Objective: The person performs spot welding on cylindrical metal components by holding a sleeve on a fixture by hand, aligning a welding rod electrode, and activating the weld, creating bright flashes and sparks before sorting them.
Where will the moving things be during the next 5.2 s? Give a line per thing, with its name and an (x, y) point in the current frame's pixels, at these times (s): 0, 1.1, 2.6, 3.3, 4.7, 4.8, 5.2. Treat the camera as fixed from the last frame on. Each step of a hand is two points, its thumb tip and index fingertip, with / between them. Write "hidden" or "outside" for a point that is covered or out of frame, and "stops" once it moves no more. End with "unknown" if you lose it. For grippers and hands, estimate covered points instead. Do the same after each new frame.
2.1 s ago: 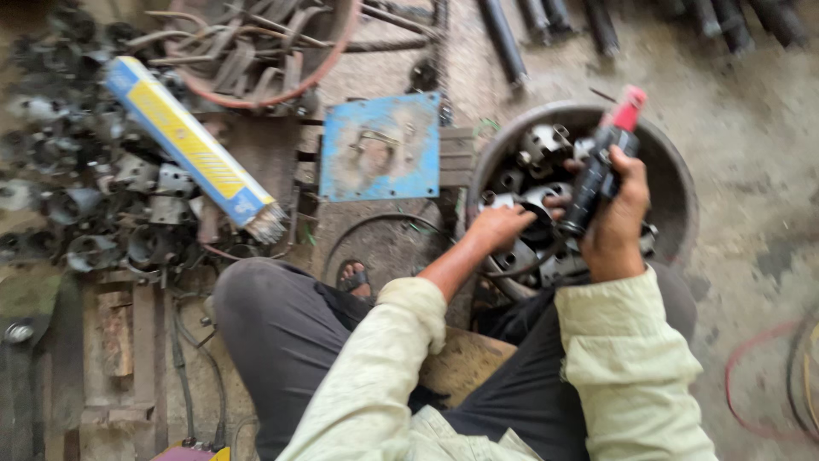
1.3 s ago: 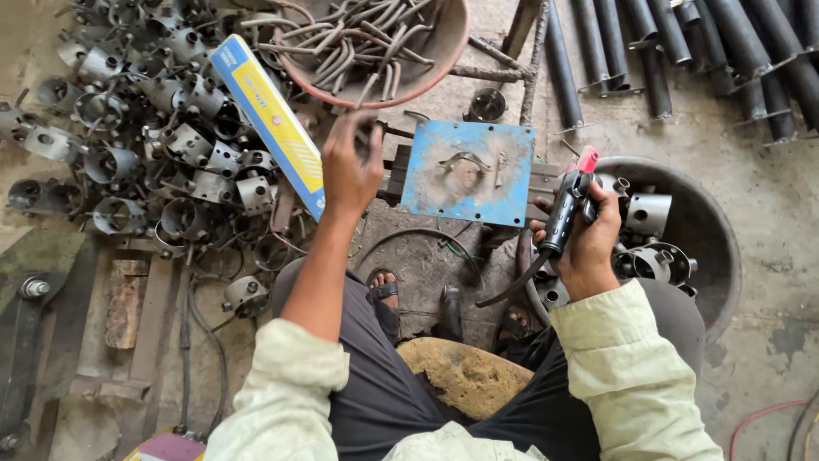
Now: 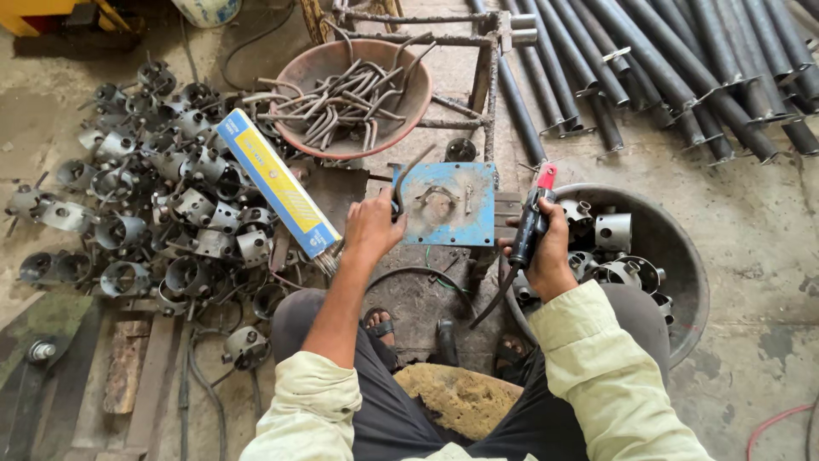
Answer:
red and black electrode holder: (532, 215) (538, 212) (670, 230) (592, 219) (510, 222) (514, 220) (490, 215)
bent metal rod: (403, 177) (458, 184) (433, 186) stops
perforated metal sleeve: hidden hidden (540, 266) (417, 170) (426, 180) stops
left hand: (406, 216)/(390, 199) (433, 179)/(450, 171) (534, 294)/(546, 282) (411, 207)/(396, 178) (436, 201)/(393, 153) stops
right hand: (547, 200)/(525, 209) (553, 200)/(527, 207) (697, 226)/(654, 219) (600, 217)/(569, 216) (503, 223)/(510, 219) (504, 223)/(511, 218) (467, 234)/(502, 212)

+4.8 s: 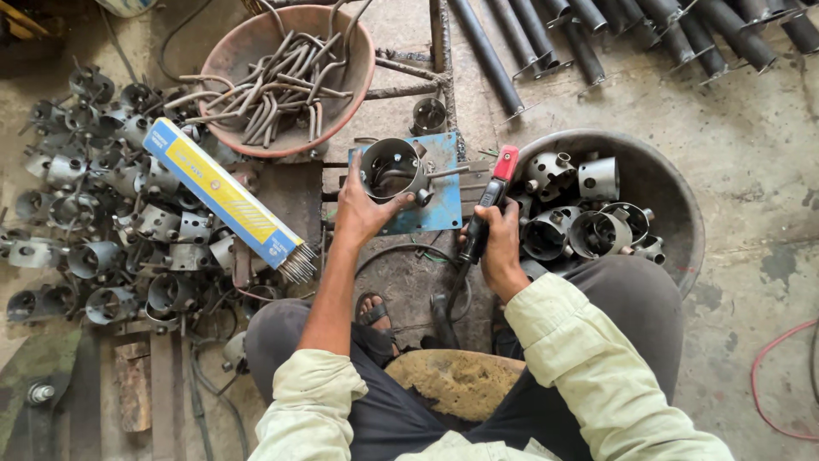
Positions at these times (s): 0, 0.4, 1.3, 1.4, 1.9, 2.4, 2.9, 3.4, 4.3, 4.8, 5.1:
red and black electrode holder: (493, 201) (466, 200) (457, 206) (457, 206) (455, 206) (453, 206) stops
right hand: (482, 207)/(489, 199) (445, 225)/(478, 195) (435, 234)/(465, 200) (435, 234)/(465, 200) (432, 235)/(465, 199) (431, 236)/(464, 199) (431, 236)/(462, 199) stops

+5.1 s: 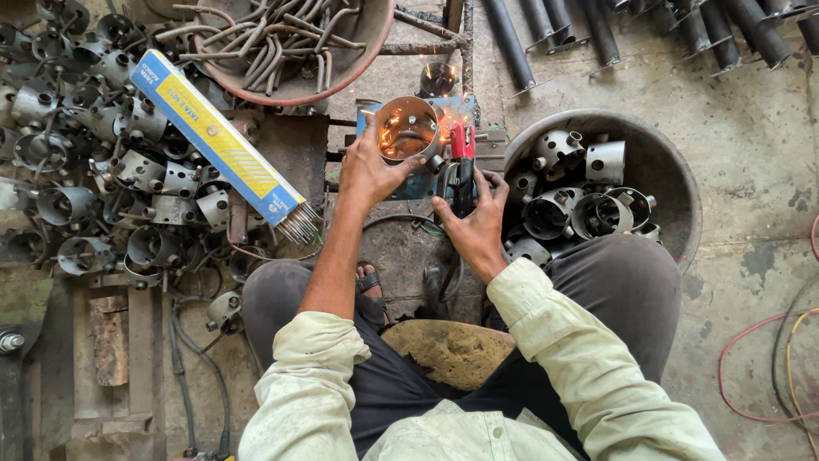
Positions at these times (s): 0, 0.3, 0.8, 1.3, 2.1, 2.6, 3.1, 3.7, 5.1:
red and black electrode holder: (461, 172) (461, 173) (460, 172) (461, 172) (462, 173) (461, 175) (460, 173) (527, 171) (471, 174)
left hand: (425, 163)/(367, 110) (427, 162)/(374, 114) (429, 164)/(375, 114) (424, 161)/(380, 121) (424, 166)/(365, 108) (429, 165)/(376, 116) (427, 164)/(380, 126) (418, 164)/(378, 111) (417, 170)/(369, 112)
right hand: (434, 200)/(472, 165) (435, 202)/(468, 163) (433, 199)/(466, 162) (436, 201)/(465, 165) (438, 201)/(474, 166) (436, 205)/(470, 170) (436, 201)/(469, 166) (539, 176)/(522, 162) (447, 213)/(484, 170)

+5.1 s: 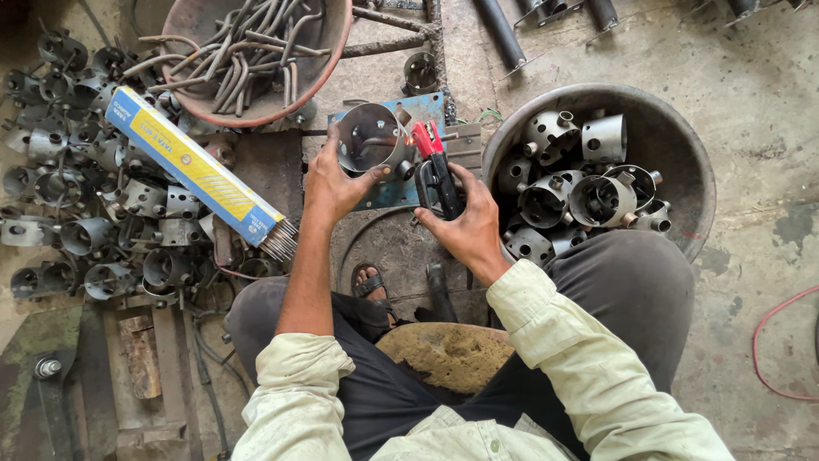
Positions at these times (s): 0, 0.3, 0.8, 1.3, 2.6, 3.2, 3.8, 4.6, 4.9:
red and black electrode holder: (436, 170) (435, 170) (438, 171) (448, 156) (439, 163) (516, 129) (523, 142) (518, 157) (542, 144)
long welding electrode: hidden hidden hidden hidden hidden hidden hidden (345, 276) (438, 377)
left hand: (387, 173)/(332, 123) (388, 172)/(332, 122) (387, 167)/(353, 141) (386, 170)/(331, 121) (390, 166)/(338, 113) (388, 172)/(326, 117) (302, 241)/(309, 222) (415, 340)/(416, 333) (415, 326)/(426, 317)
right hand: (419, 214)/(450, 164) (417, 213)/(448, 163) (416, 210)/(441, 157) (426, 200)/(463, 151) (422, 205)/(450, 156) (518, 151)/(516, 121) (540, 143)/(514, 152) (506, 165)/(508, 159) (527, 159)/(510, 165)

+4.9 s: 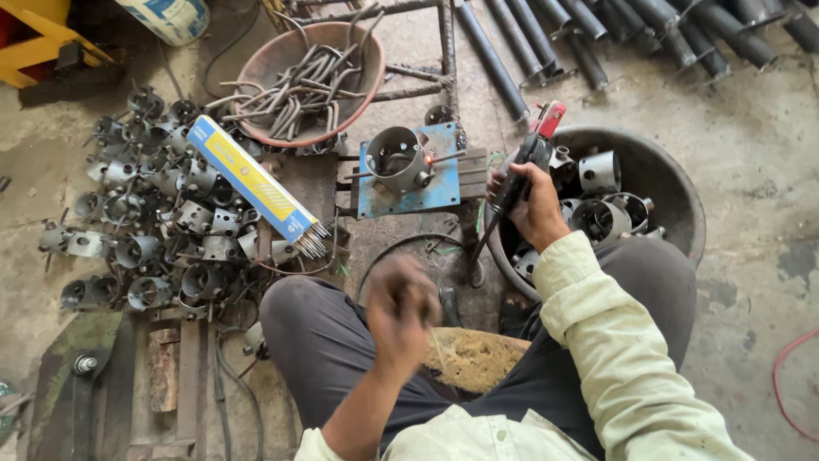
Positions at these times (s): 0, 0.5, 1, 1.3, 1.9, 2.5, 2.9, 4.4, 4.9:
red and black electrode holder: (530, 156) (492, 152) (501, 142) (468, 152) (471, 145) (476, 143) (478, 145) (564, 161) (611, 147)
bent metal rod: (404, 164) (404, 164) (404, 164) (404, 164) (404, 164) (404, 164) (404, 164) hidden (402, 139)
perforated metal sleeve: (398, 160) (398, 160) (398, 160) (398, 160) (398, 160) (398, 160) (398, 160) (393, 141) (403, 145)
long welding electrode: (433, 339) (457, 234) (370, 164) (376, 153) (366, 153) (353, 161) (364, 141) hidden (539, 82)
blue square fixture plate: (408, 170) (408, 170) (408, 170) (408, 170) (408, 170) (408, 170) (408, 170) hidden (412, 150)
left hand: (414, 292)/(425, 284) (463, 197)/(468, 193) (387, 162)/(383, 150) (384, 157)/(378, 147) (377, 154)/(371, 144) (368, 158)/(366, 138) (347, 155)/(344, 132) (389, 168)/(377, 108) (411, 155)/(372, 107)
right hand: (517, 169)/(504, 175) (484, 174)/(507, 153) (493, 166)/(486, 156) (477, 183)/(446, 159) (479, 178)/(448, 156) (477, 176)/(468, 165) (469, 184)/(469, 155) (529, 194)/(572, 154) (565, 182)/(622, 153)

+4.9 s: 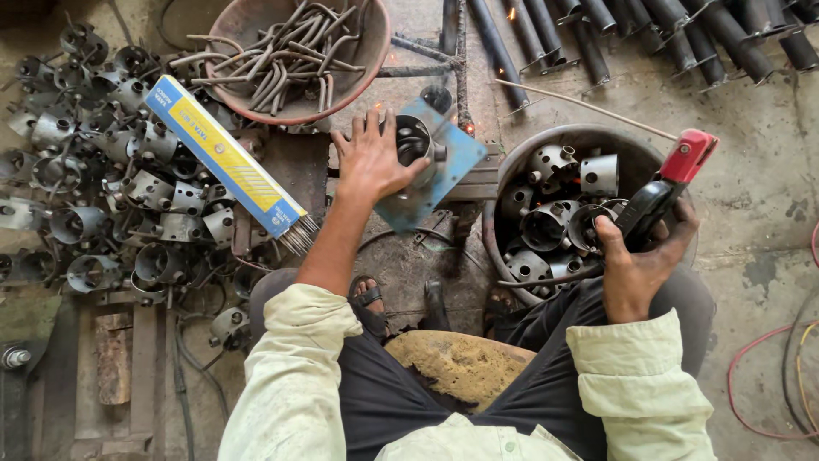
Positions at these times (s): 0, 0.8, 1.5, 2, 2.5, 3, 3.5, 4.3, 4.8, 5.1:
red and black electrode holder: (657, 192) (638, 201) (588, 312) (566, 225) (599, 251) (587, 271) (581, 278) stops
long welding electrode: (586, 106) (574, 106) (527, 202) (522, 145) (538, 153) (516, 179) (513, 190) (517, 192) (515, 191) (525, 189)
right hand: (600, 221)/(668, 200) (586, 231)/(649, 203) (544, 336)/(627, 293) (530, 252)/(596, 205) (552, 281)/(630, 234) (546, 300)/(616, 250) (543, 307)/(613, 259) (545, 310)/(613, 261) (543, 307)/(609, 259) (547, 307)/(615, 263)

